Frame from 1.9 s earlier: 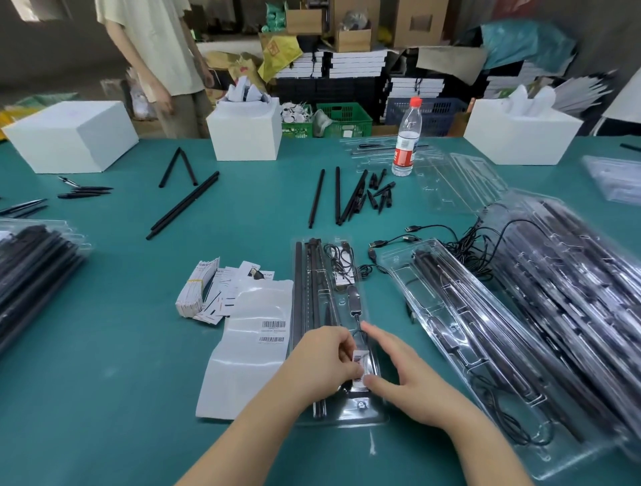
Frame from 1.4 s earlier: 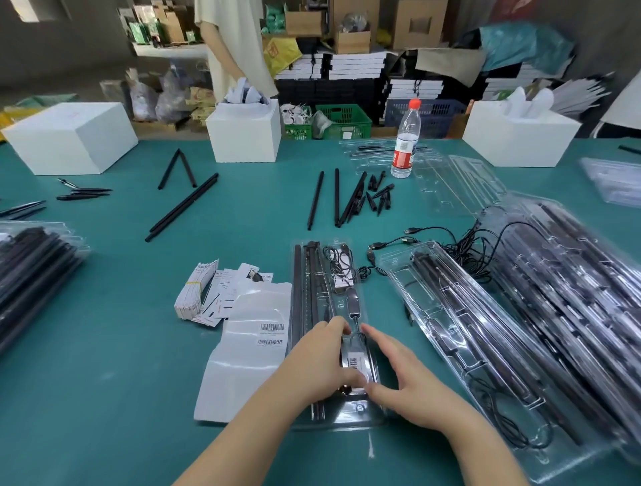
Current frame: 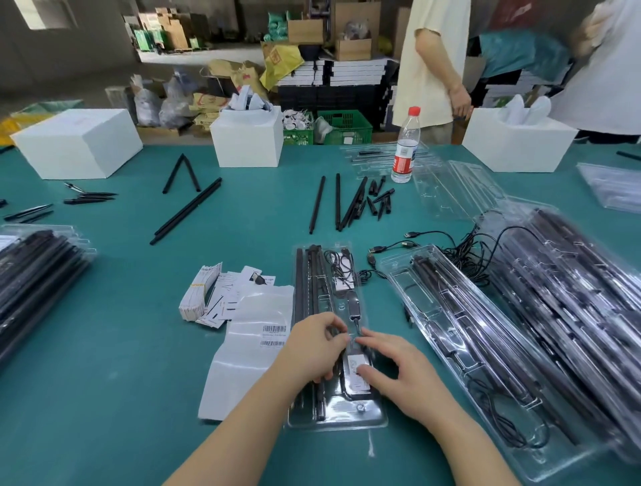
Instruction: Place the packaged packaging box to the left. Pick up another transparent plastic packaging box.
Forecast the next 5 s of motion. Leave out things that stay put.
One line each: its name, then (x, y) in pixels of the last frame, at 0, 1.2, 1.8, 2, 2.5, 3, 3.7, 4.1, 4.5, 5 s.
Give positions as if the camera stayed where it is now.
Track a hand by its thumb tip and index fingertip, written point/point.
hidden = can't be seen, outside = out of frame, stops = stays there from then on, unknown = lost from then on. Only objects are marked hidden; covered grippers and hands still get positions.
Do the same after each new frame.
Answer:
clear plastic packaging box with black rods: (333, 331) (387, 329) (382, 309) (311, 288) (107, 342) (98, 343) (65, 344) stops
left hand: (346, 332)/(346, 330) (373, 332)/(377, 309) (313, 298)/(304, 331) (236, 288)/(231, 324) (42, 353)/(19, 378) (150, 335)/(144, 305) (109, 336)/(113, 307) (220, 298)/(223, 285) (321, 335)/(318, 310) (314, 326)/(315, 327)
right hand: (358, 368)/(353, 337) (394, 334)/(377, 334) (409, 317)/(383, 313) (402, 320)/(383, 316) (384, 334)/(376, 329) (382, 339)/(372, 334) (383, 340)/(373, 337) (380, 343)/(371, 345) (372, 343)/(366, 344) (402, 339)/(418, 287)

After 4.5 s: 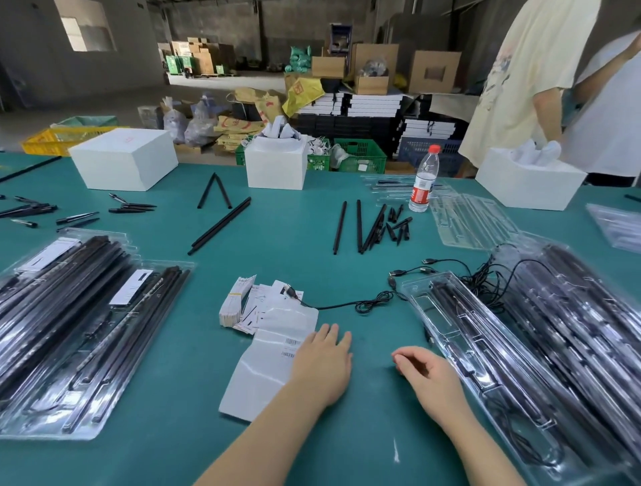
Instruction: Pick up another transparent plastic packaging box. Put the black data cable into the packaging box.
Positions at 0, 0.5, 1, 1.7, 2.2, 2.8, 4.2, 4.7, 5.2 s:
clear plastic packaging box with black rods: (493, 369) (488, 373) (455, 386) (421, 401) (426, 391) stops
black USB data cable: (372, 302) (372, 302) (350, 305) (341, 307) (324, 310) (343, 305) (354, 304) (364, 297) (367, 297)
left hand: (348, 348)/(345, 325) (342, 339)/(341, 341) (344, 337)/(345, 342) (333, 341)/(336, 337) (299, 344)/(307, 341) (312, 287)/(320, 268) (328, 309)/(350, 285) (340, 306)/(359, 294) (323, 295)/(324, 300)
right hand: (397, 359)/(392, 359) (424, 357)/(438, 311) (403, 353)/(400, 317) (358, 336)/(369, 339) (332, 305)/(334, 304) (341, 303)/(335, 304) (354, 301)/(347, 296) (366, 291)/(358, 291) (368, 289)/(360, 288)

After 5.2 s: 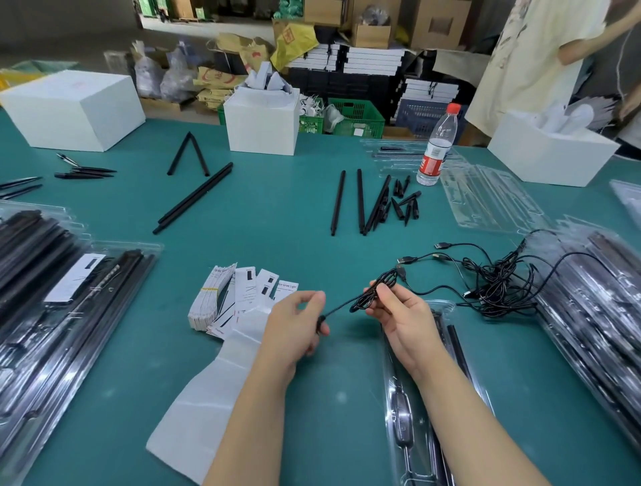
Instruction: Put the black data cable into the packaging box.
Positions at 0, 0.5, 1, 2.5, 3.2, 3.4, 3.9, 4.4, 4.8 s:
black USB data cable: (373, 292) (357, 302) (362, 298) (359, 323) (352, 308) (355, 305) (351, 314) (360, 312) (366, 315)
left hand: (320, 292)/(322, 297) (331, 291)/(338, 298) (360, 311)/(363, 313) (339, 339)/(346, 323) (340, 310)/(352, 307) (352, 302)/(362, 300) (358, 311)/(342, 278) (369, 319)/(371, 308) (370, 321)/(377, 308)
right hand: (378, 287)/(368, 285) (359, 299)/(350, 296) (362, 297)/(351, 294) (352, 335)/(361, 298) (367, 316)/(367, 322) (369, 316)/(361, 316) (364, 331)/(357, 320) (361, 338)/(365, 336) (373, 370)/(402, 309)

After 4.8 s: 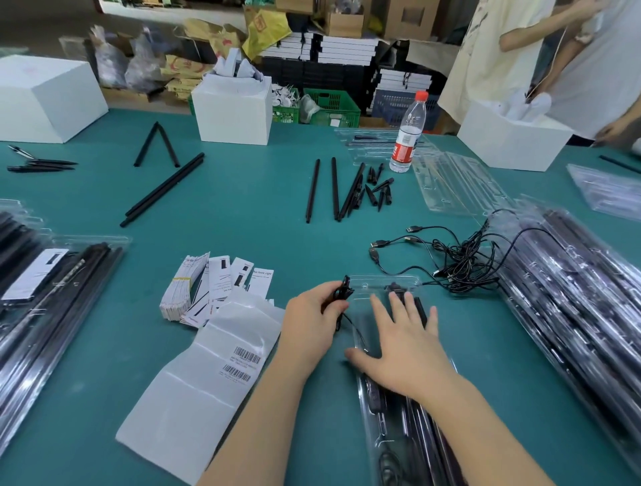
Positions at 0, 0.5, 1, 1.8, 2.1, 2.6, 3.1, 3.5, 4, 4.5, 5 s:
black USB data cable: (340, 297) (339, 305) (351, 317) (357, 321) (362, 321) (368, 321) (368, 321) (367, 322) (330, 320) stops
left hand: (343, 302)/(349, 289) (339, 300)/(345, 298) (352, 305)/(350, 296) (347, 307)/(346, 301) (352, 323)/(370, 310) (353, 326)/(360, 306) (351, 325)/(350, 311) (351, 329)/(344, 304) (337, 307)/(339, 319) (212, 275)/(211, 277) (212, 277)/(212, 275)
right hand: (347, 348)/(374, 289) (366, 340)/(371, 293) (364, 342)/(368, 296) (363, 343)/(366, 299) (362, 342)/(366, 299) (360, 342)/(366, 301) (359, 344)/(364, 301) stops

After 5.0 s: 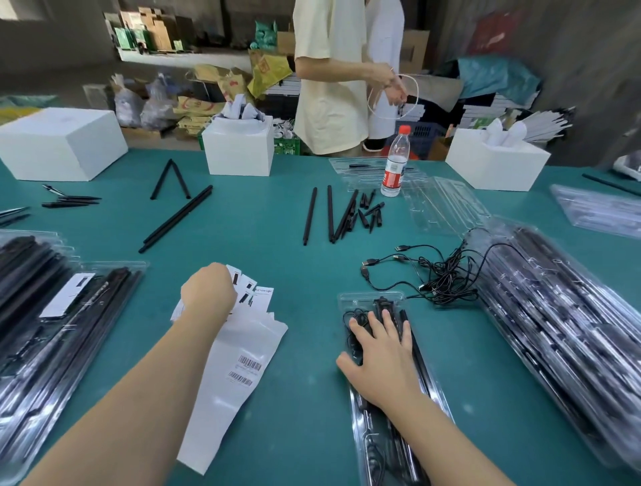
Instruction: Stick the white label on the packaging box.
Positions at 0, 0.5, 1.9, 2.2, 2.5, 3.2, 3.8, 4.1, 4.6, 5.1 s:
clear plastic packaging box with black rods: (395, 390) (395, 390) (361, 379) stops
white label card: hidden (238, 246) (304, 326) (304, 329) (307, 331) (309, 329) (311, 327) (308, 327) (315, 330) (319, 330)
left hand: (219, 294)/(219, 292) (220, 264)/(221, 261) (298, 318)/(295, 306) (298, 322)/(307, 314) (301, 324)/(312, 316) (302, 324)/(309, 315) (301, 323)/(309, 312) (298, 326)/(306, 311) (308, 318)/(317, 319) (317, 331)/(313, 316)
right hand: (344, 351)/(351, 315) (344, 351)/(351, 315) (317, 343)/(324, 307) (316, 345)/(323, 308) (316, 345)/(324, 307) (312, 343)/(326, 302) (311, 346)/(326, 301) (313, 345)/(327, 301) (305, 351)/(317, 309) (304, 347)/(316, 312)

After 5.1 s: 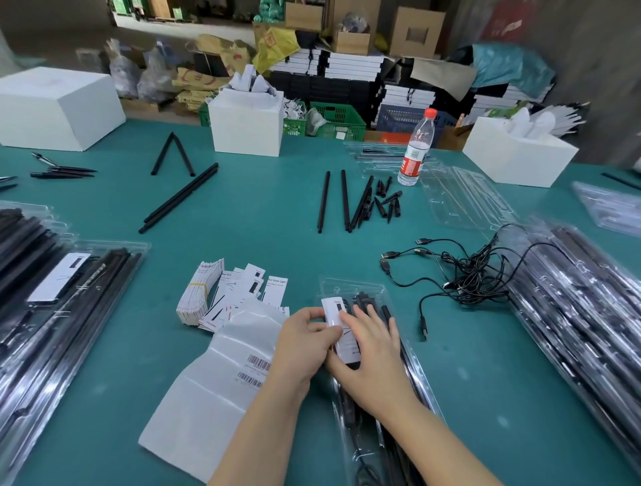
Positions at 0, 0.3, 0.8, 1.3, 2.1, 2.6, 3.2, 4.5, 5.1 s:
clear plastic packaging box with black rods: (384, 383) (383, 382) (382, 384) (381, 384) (383, 383) (382, 384) (382, 386) (398, 378) (390, 384)
white label card: (342, 330) (342, 329) (342, 332) (340, 330) (342, 330) (344, 330) (342, 333) (364, 322) (353, 337)
left hand: (339, 330)/(335, 314) (334, 328)/(336, 307) (333, 326)/(322, 303) (332, 319)/(341, 317) (319, 327)/(334, 315) (335, 313)/(344, 298) (329, 323)/(326, 309) (354, 311)/(350, 293) (340, 289)/(335, 308)
right hand: (327, 348)/(337, 309) (323, 350)/(338, 307) (323, 350)/(336, 309) (329, 351)/(333, 310) (335, 344)/(342, 305) (334, 343)/(342, 306) (331, 348)/(336, 310) (355, 278)/(352, 280) (341, 288)/(340, 291)

